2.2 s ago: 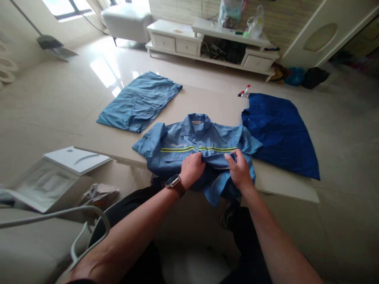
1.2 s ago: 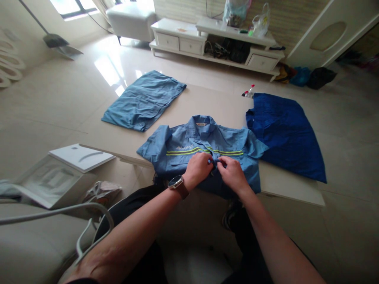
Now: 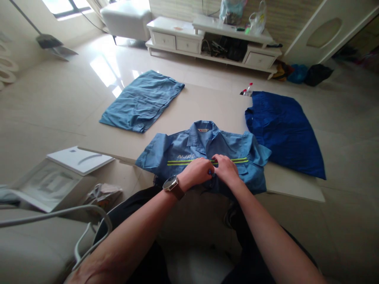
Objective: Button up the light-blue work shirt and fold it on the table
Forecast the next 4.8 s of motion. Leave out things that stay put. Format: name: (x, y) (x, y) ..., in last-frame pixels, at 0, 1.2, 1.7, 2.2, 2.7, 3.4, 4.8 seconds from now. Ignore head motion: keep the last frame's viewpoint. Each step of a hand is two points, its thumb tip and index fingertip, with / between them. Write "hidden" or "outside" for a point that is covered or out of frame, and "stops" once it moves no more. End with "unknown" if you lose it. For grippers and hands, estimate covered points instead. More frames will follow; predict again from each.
light-blue work shirt with yellow stripes: (205, 160) (206, 165) (207, 165) (206, 165) (202, 170) (205, 158) (211, 138)
left hand: (208, 174)/(210, 177) (207, 159)/(210, 159) (209, 159)/(214, 158) (211, 163)/(217, 162) (172, 148)/(169, 137) (167, 104)/(166, 105) (206, 173)/(204, 168)
right hand: (212, 165)/(212, 161) (212, 159)/(213, 158) (218, 159)/(214, 159) (220, 152)/(222, 156) (243, 158)/(245, 151) (264, 137)/(264, 141) (215, 187)/(207, 180)

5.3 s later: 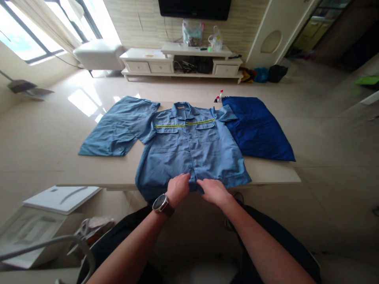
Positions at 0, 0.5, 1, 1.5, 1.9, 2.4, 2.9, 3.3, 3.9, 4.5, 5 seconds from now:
left hand: (185, 183)/(190, 181) (186, 188)/(189, 184) (185, 188)/(187, 183) (188, 186)/(188, 181) (187, 185)/(187, 180) (203, 187)/(198, 194) (197, 174)/(193, 173) (196, 171)/(189, 173) (196, 168)/(191, 166) stops
right hand: (204, 194)/(198, 186) (203, 190)/(196, 185) (200, 183)/(195, 184) (196, 186)/(192, 186) (195, 183)/(194, 185) (200, 171)/(198, 173) (203, 168)/(202, 170) (201, 167)/(201, 166) (200, 167)/(202, 162) (198, 167)/(204, 164) (198, 166)/(199, 164)

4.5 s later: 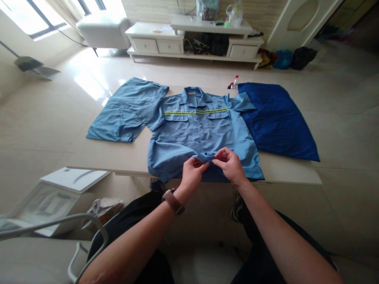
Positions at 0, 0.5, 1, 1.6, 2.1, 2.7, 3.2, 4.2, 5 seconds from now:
right hand: (211, 160)/(217, 156) (211, 158)/(211, 157) (208, 163)/(210, 163) (210, 163)/(211, 165) (210, 163)/(210, 166) (210, 163)/(211, 166) (209, 163)/(210, 166) (212, 160)/(211, 164) (210, 159)/(212, 163)

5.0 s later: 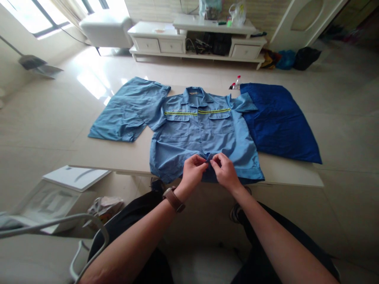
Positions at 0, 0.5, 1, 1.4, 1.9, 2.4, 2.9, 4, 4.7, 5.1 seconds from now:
left hand: (209, 164)/(205, 164) (208, 168)/(205, 165) (201, 165)/(198, 164) (210, 180)/(210, 181) (210, 188)/(202, 187) (195, 195)/(197, 194) (190, 181)/(194, 174) (177, 185)/(176, 183) (202, 179)/(203, 167) (204, 171)/(204, 167)
right hand: (212, 160)/(214, 165) (210, 161)/(213, 165) (209, 173)/(212, 175) (210, 172)/(208, 166) (211, 173)/(209, 169) (212, 171)/(210, 169) (211, 171)/(210, 169) (211, 171)/(210, 169) (215, 172)/(211, 173) (215, 175)/(211, 172)

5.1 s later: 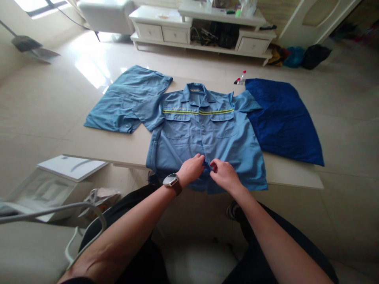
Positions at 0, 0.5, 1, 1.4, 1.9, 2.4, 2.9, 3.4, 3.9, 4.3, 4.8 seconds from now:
left hand: (203, 167)/(203, 163) (203, 162)/(205, 163) (204, 164)/(205, 163) (203, 165)/(207, 163) (203, 163)/(208, 162) (203, 163)/(208, 164) (209, 162)/(209, 165) (206, 160)/(208, 162) (208, 159)/(208, 161) (206, 162)/(207, 159) (204, 165)/(207, 157)
right hand: (214, 172)/(210, 168) (215, 165)/(212, 164) (211, 162)/(211, 163) (209, 161)/(213, 161) (209, 161)/(214, 160) (207, 163)/(210, 161) (210, 160)/(209, 161) stops

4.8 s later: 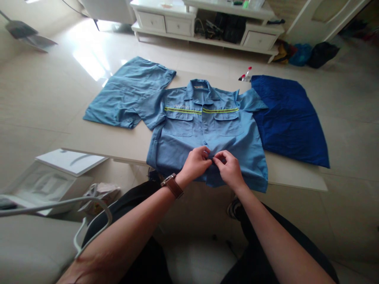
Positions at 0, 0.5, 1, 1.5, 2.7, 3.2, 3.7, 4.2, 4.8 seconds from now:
left hand: (208, 163)/(211, 156) (208, 160)/(211, 156) (208, 172)/(210, 176) (201, 171)/(206, 171) (206, 159)/(207, 159) (207, 159)/(209, 159) (207, 159)/(210, 160) (208, 160)/(211, 161) (213, 159)/(210, 159)
right hand: (214, 158)/(215, 161) (213, 157)/(216, 159) (212, 160)/(216, 159) (212, 170)/(212, 164) (214, 161)/(210, 161) (213, 158)/(218, 154) (212, 157)/(216, 154) (215, 158)/(215, 155) (214, 160)/(213, 161)

